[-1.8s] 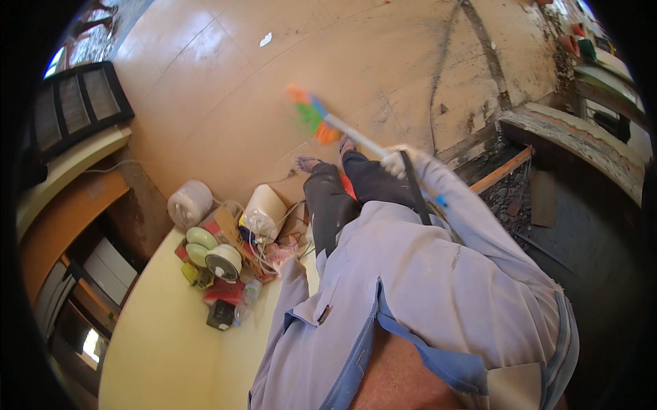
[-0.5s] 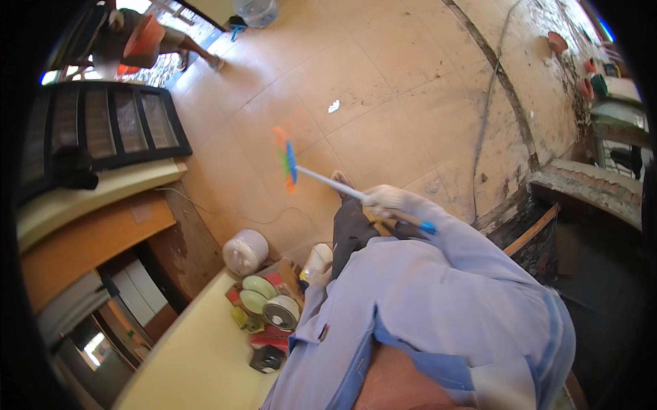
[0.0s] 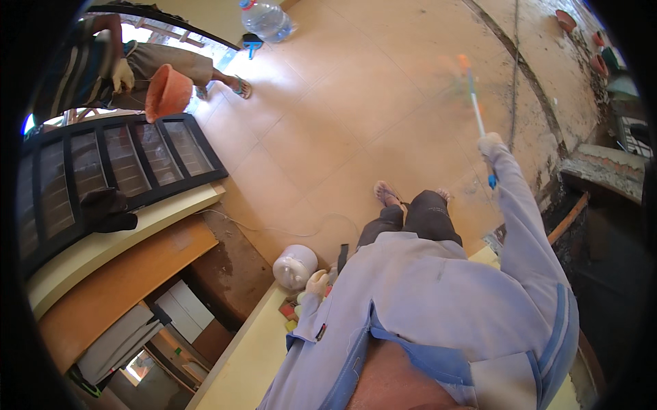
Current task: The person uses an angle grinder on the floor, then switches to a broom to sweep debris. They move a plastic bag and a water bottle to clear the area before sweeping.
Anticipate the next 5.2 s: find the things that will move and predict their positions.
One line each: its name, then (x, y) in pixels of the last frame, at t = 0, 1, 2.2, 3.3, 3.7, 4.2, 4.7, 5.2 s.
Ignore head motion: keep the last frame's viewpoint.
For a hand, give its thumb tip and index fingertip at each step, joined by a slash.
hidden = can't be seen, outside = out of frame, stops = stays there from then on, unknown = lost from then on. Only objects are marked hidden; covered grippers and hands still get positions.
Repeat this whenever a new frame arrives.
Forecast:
broom with orange and green bristles: (476, 111) (498, 88) (308, 50) (289, 21) (298, 27) (258, 22) (286, 21) (284, 32)
left hand: (326, 274)/(325, 269) (369, 252)/(366, 249) (300, 216)/(301, 214) (225, 108)/(227, 111) (214, 117)/(217, 120) (224, 120)/(227, 124) (210, 157)/(215, 160) (204, 145)/(208, 146)
right hand: (478, 145)/(478, 146) (505, 113)/(502, 111) (357, 67)/(352, 66) (319, 26)/(323, 32) (333, 33)/(336, 38) (309, 7)/(314, 10) (301, 14)/(309, 18) (294, 35)/(298, 37)

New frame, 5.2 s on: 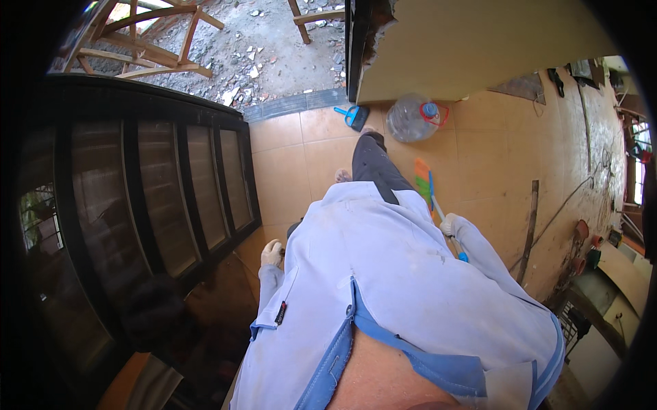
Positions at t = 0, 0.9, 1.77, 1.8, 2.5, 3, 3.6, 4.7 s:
broom with orange and green bristles: (436, 205) (393, 172) (467, 243) (467, 243) (484, 204) (414, 159) (471, 190) (475, 166)
large clear water bottle with red handle: (414, 118) (414, 118) (411, 117) (410, 118) (392, 142) (334, 210) hidden (359, 173)
left hand: (280, 242)/(280, 239) (271, 241)/(272, 236) (430, 127)/(423, 118) (431, 127)/(424, 120) (386, 146)/(373, 159) (327, 225)/(316, 239) (304, 208)/(297, 224) (321, 173)/(310, 189)
right hand: (445, 230)/(444, 233) (402, 193)/(405, 194) (455, 307)/(453, 305) (456, 306)/(453, 304) (493, 263)/(491, 269) (417, 179)/(418, 181) (465, 209)/(465, 215) (467, 185)/(468, 190)

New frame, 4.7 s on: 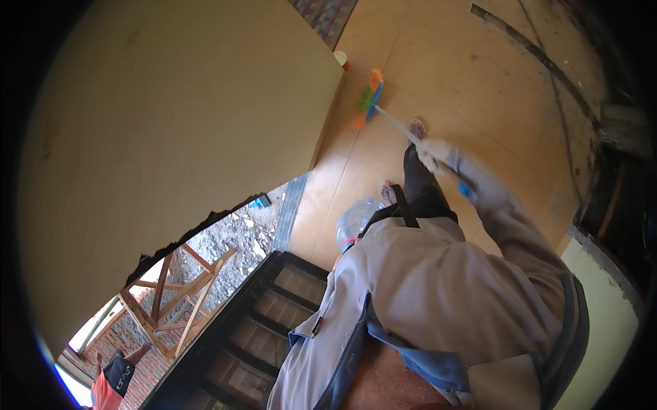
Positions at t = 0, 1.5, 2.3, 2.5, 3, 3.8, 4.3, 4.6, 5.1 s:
broom with orange and green bristles: (400, 127) (437, 42) (507, 100) (478, 142) (552, 89) (567, 104) (557, 171) (583, 100) (576, 216)
large clear water bottle with red handle: (358, 222) (347, 133) (352, 137) (352, 137) (352, 137) (352, 137) hidden hidden hidden
left hand: (334, 262)/(341, 275) (324, 144)/(330, 157) (330, 173)/(330, 177) (346, 213)/(346, 218) (394, 202)/(390, 204) (443, 77)/(437, 79) (477, 19)/(470, 23) (485, 10)/(477, 12) (502, 25)/(496, 26)
right hand: (415, 149)/(421, 151) (473, 81)/(468, 80) (521, 148)/(517, 147) (498, 171)/(497, 174) (553, 118)/(551, 119) (562, 142)/(560, 141) (553, 169)/(554, 175) (570, 95)/(570, 99) (565, 205)/(562, 205)

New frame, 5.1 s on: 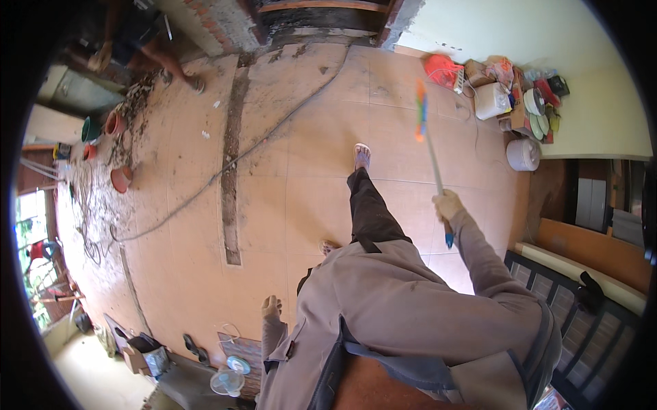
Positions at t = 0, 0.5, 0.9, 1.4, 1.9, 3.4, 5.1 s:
broom with orange and green bristles: (432, 157) (346, 92) (409, 66) (355, 45) (412, 84) (347, 29) (357, 27)
long dark power cable: (277, 125) (277, 125) (277, 125) (277, 125) (295, 117) (256, 48) (238, 39)
left hand: (272, 295)/(275, 295) (282, 195)/(282, 196) (277, 172)/(276, 177) (269, 98)/(268, 98) (299, 106)/(296, 105) (261, 23)/(257, 32) (245, 11)/(241, 19)
right hand: (432, 195)/(432, 197) (353, 115)/(354, 119) (427, 99)/(425, 103) (395, 63)/(391, 66) (455, 93)/(458, 100) (362, 48)/(362, 50) (342, 37)/(345, 38)

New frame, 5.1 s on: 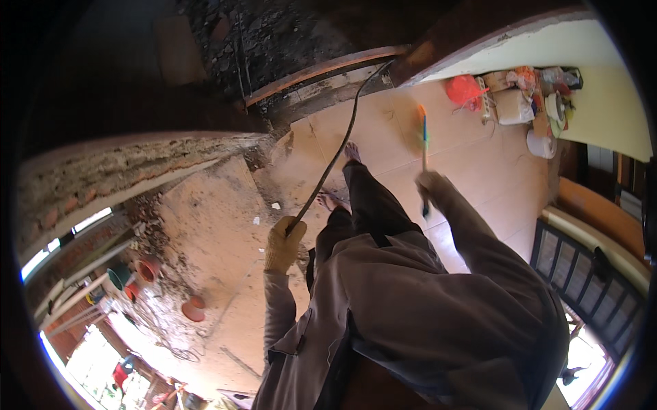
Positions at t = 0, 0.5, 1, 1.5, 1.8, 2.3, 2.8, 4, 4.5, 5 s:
broom with orange and green bristles: (425, 157) (382, 123) (340, 97) (330, 122) (321, 128) (316, 123) (330, 148) (315, 125) (328, 133) (333, 118)
long dark power cable: (293, 224) (280, 195) (277, 181) (265, 188) (264, 200) (272, 197) (281, 184) (287, 183) stops
left hand: (303, 224)/(299, 228) (285, 201)/(283, 208) (274, 188)/(277, 200) (270, 194)/(271, 205) (273, 203)/(273, 211) (278, 203)/(280, 213) (288, 193)/(288, 205) (295, 194)/(292, 202) (297, 195)/(294, 202) (296, 199)/(293, 205)
right hand: (415, 182)/(420, 184) (386, 149)/(390, 152) (347, 116)/(352, 122) (337, 139)/(348, 141) (354, 170)/(350, 166) (338, 147)/(343, 147) (372, 160)/(377, 158) (345, 142)/(353, 139) (368, 156)/(363, 153) (379, 152)/(372, 141)

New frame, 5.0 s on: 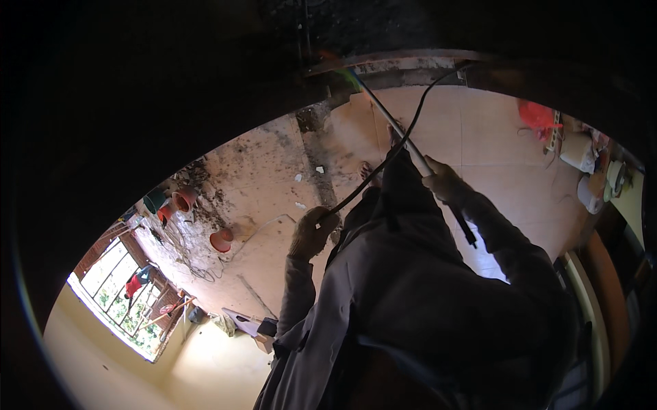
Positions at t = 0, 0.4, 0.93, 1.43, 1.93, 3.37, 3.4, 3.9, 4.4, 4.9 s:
broom with orange and green bristles: (393, 125) (416, 104) (450, 110) (467, 166) (413, 203) (330, 201) (324, 202) (316, 187) (306, 185) (341, 213)
long dark power cable: (331, 212) (329, 209) (333, 200) (328, 210) (330, 218) (339, 228) (340, 228) (319, 225) (325, 233) (290, 196)
left hand: (335, 218)/(332, 218) (336, 214)/(331, 214) (339, 208)/(332, 211) (335, 217)/(330, 216) (331, 228)/(337, 215) (338, 238)/(342, 222) (339, 240)/(343, 223) (320, 240)/(325, 216) (327, 248)/(329, 224) (290, 203)/(291, 193)
right hand: (428, 178)/(425, 160) (428, 142)/(426, 133) (458, 140)/(457, 137) (471, 228)/(475, 211) (425, 260)/(432, 240) (363, 250)/(363, 244) (361, 251)/(361, 244) (348, 219)/(348, 207) (352, 221)/(350, 213) (385, 232)/(383, 228)

